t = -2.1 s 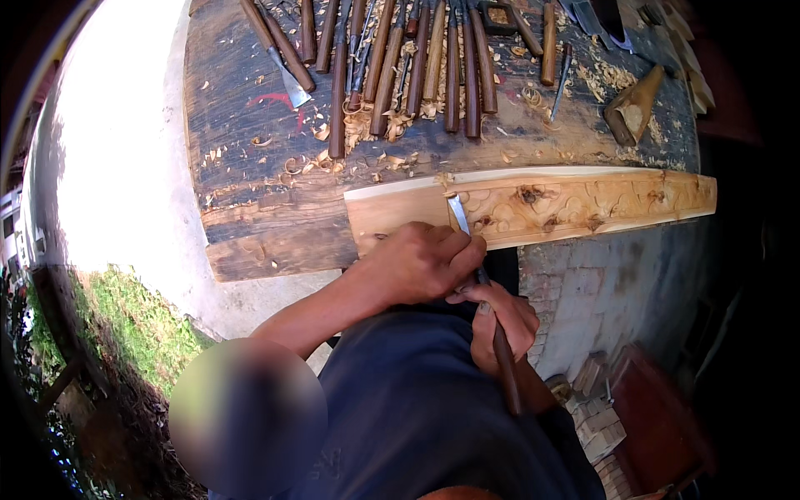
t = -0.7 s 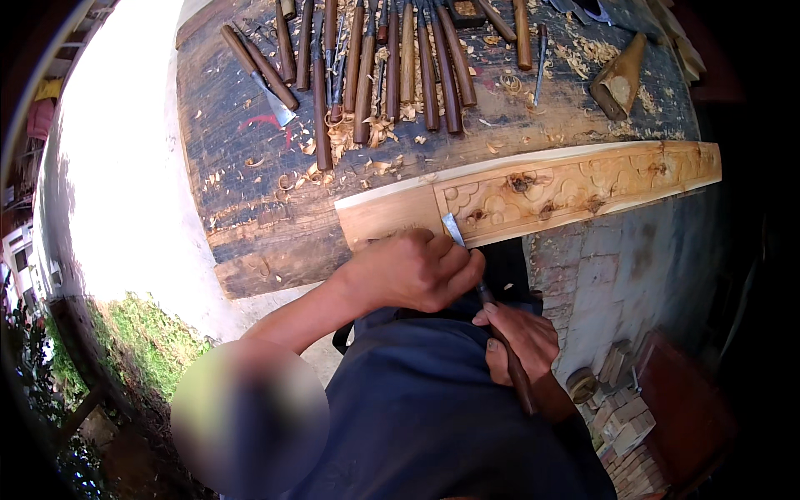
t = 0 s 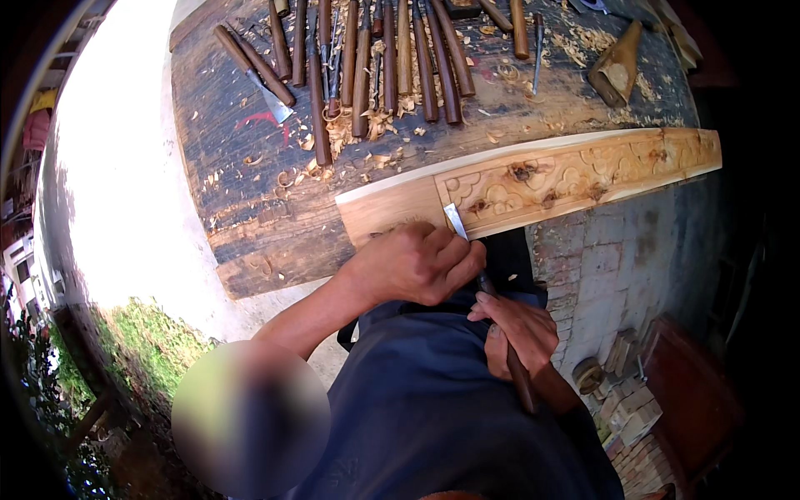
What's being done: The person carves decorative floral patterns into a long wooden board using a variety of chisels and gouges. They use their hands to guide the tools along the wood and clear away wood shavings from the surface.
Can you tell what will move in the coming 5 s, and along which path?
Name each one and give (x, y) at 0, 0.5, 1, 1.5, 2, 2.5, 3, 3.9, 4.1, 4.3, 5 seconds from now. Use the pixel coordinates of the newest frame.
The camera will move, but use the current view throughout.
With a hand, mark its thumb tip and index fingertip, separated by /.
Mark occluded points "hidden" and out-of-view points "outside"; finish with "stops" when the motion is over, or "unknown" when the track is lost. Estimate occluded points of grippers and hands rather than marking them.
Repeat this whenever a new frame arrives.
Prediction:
long chisel with dark wooden handle: (491, 305) (490, 299) (492, 298) (490, 285) (494, 297) (491, 280) (492, 295) (495, 298) (491, 297) (485, 297) (484, 292)
left hand: (467, 259)/(471, 246) (455, 262)/(469, 243) (459, 252)/(470, 240) (457, 251)/(470, 231) (461, 256)/(473, 240) (455, 254)/(466, 230) (460, 256)/(470, 237) (456, 256)/(469, 234) stops
right hand: (495, 318)/(483, 294) (492, 314)/(480, 296) (491, 312)/(479, 293) (494, 299)/(477, 284) (500, 311)/(482, 297) (494, 304)/(475, 287) (494, 306)/(477, 300) (494, 306)/(475, 301) (483, 306)/(471, 305) (486, 310)/(467, 300) (484, 308)/(465, 299)

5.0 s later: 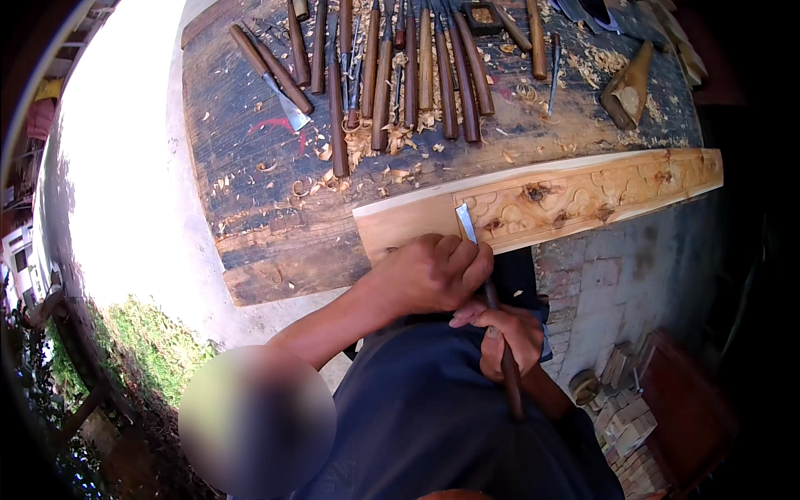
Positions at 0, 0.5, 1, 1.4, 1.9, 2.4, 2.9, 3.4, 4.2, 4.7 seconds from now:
left hand: (469, 283)/(476, 249) (467, 277)/(478, 247) (463, 273)/(477, 242) (463, 269)/(479, 238) (465, 272)/(482, 246) (464, 267)/(481, 237) (465, 264)/(481, 233) (461, 264)/(477, 233) (469, 257)/(482, 231) (466, 271)/(497, 239)
right hand: (494, 323)/(476, 313) (497, 317)/(481, 312) (495, 317)/(477, 312) (497, 315)/(480, 309) (492, 320)/(479, 321) (494, 314)/(478, 309) (493, 312)/(477, 307) (475, 321)/(465, 312) (491, 325)/(490, 288) (503, 334)/(502, 294)

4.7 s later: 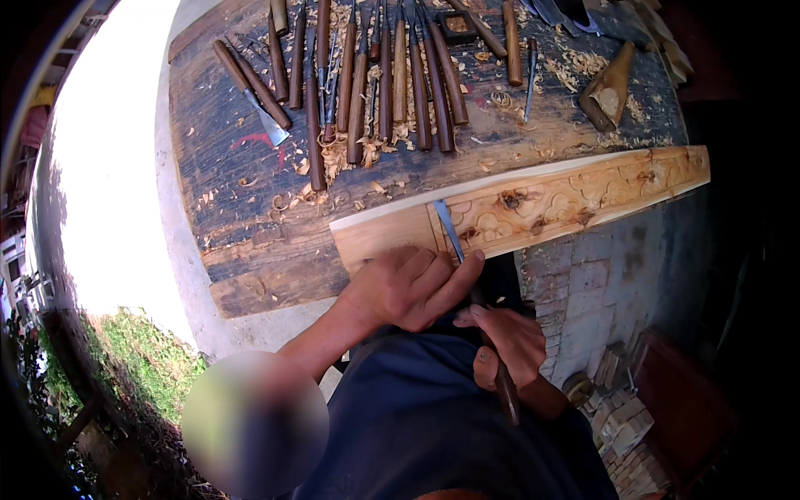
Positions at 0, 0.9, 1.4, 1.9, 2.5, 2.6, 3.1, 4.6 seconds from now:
long chisel with dark wooden handle: (481, 310) (478, 332) (470, 331) (468, 329) (466, 328) (465, 321) (465, 327) (468, 317)
left hand: (444, 280)/(473, 247) (458, 286)/(460, 277) (456, 283)/(453, 278) (455, 282)/(452, 281) (451, 278)/(447, 279) (452, 275)/(449, 273) (453, 279)/(453, 273) (452, 276)/(455, 265)
right hand: (481, 342)/(478, 302) (481, 352)/(470, 330) (467, 349)/(459, 331) (462, 347)/(455, 330) (459, 342)/(452, 327) (457, 337)/(451, 324) (460, 340)/(451, 328) (468, 328)/(453, 321)

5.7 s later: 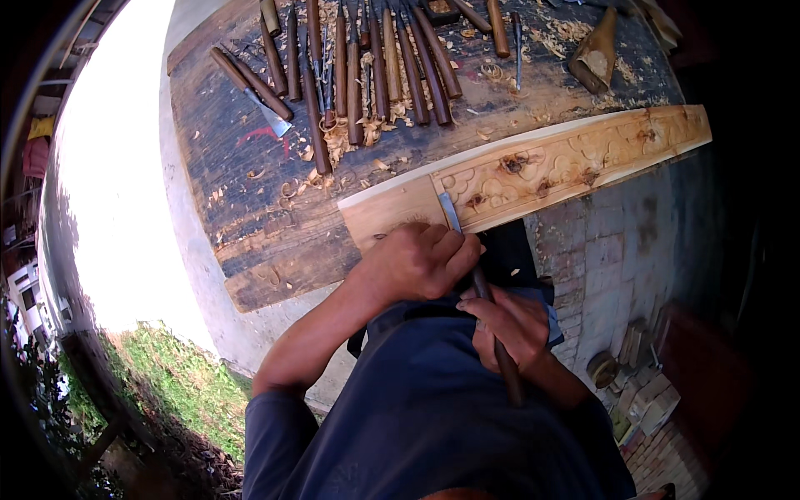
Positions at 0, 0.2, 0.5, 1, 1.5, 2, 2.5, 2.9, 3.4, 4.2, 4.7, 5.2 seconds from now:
long chisel with dark wooden handle: (485, 296) (482, 286) (491, 284) (527, 272) (546, 232) (548, 231) (544, 240) (522, 257) (547, 270) (586, 267) (583, 259) (591, 256)
left hand: (461, 254)/(466, 237) (459, 249)/(465, 230) (471, 245)/(479, 226) (490, 244)/(497, 217) (484, 225)/(490, 189) (479, 223)/(489, 190) (475, 222)/(486, 194) (470, 225)/(478, 191) (404, 231)/(404, 210) (448, 227)/(416, 169) (454, 240)/(430, 158) (471, 277)/(455, 247)
right hand: (478, 312)/(470, 295) (475, 303)/(466, 286) (487, 306)/(483, 287) (542, 292)/(532, 262) (560, 243)/(546, 223) (559, 235)/(545, 220) (552, 245)/(539, 228) (531, 263)/(521, 243) (552, 307)/(545, 266) (569, 262)/(581, 247) (568, 244)/(574, 242) (633, 267)/(587, 241)

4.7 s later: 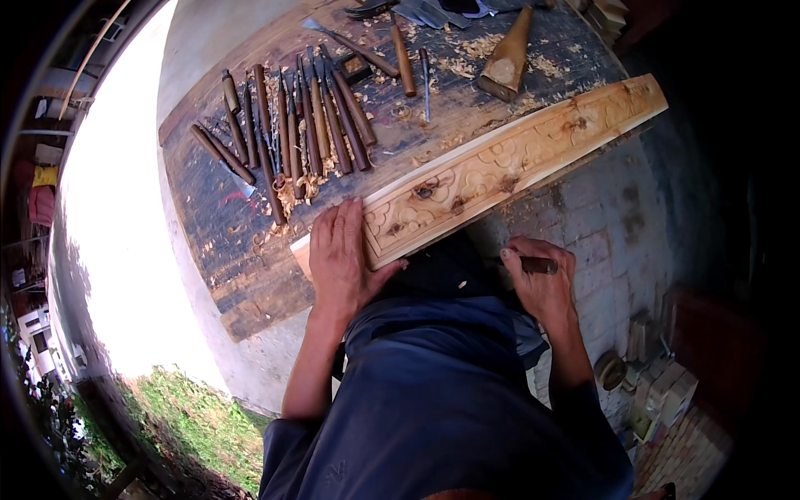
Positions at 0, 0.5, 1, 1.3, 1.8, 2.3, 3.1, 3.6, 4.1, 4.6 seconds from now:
long chisel with dark wooden handle: (525, 264) (508, 259) (459, 244) (456, 241) (558, 233) (533, 228) (567, 218) (595, 241) (561, 294) (594, 209)
long carved wooden board: (481, 174) (481, 174) (481, 174) (481, 174) (481, 174) (481, 174) (508, 187) hidden (191, 288) (353, 283)
left hand: (398, 266)/(358, 200) (404, 295)/(376, 271) (461, 263)/(459, 220) (444, 271)/(444, 234) (455, 248)/(452, 206) (492, 214)/(478, 139) (484, 241)/(468, 152) unknown
right hand: (504, 252)/(514, 250) (548, 261)/(508, 246) (482, 250)/(464, 240) (478, 246)/(459, 240) (592, 221)/(560, 226) (525, 224)/(528, 223) (555, 204)/(547, 201) (548, 231)/(583, 163) (527, 281)/(543, 238) (593, 215)/(593, 189)

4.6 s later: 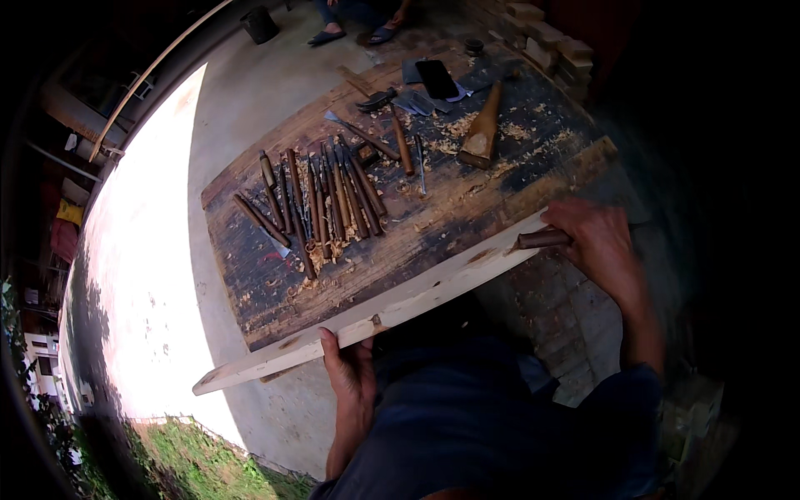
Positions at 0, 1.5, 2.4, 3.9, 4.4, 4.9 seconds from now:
long chisel with dark wooden handle: (558, 236) (519, 164) (387, 120) (485, 194) (481, 196) (466, 212)
long carved wooden board: (372, 320) (387, 280) (317, 317) stops
left hand: (315, 328)/(334, 309) (355, 332)/(317, 283) (369, 323)/(338, 284) (257, 340)/(227, 342) (263, 338)/(243, 334) (298, 333)/(263, 320)
right hand: (559, 242)/(552, 220) (508, 167)/(508, 159) (370, 113)/(390, 121) (477, 191)/(473, 183) (474, 196)/(468, 186) (466, 215)/(456, 200)

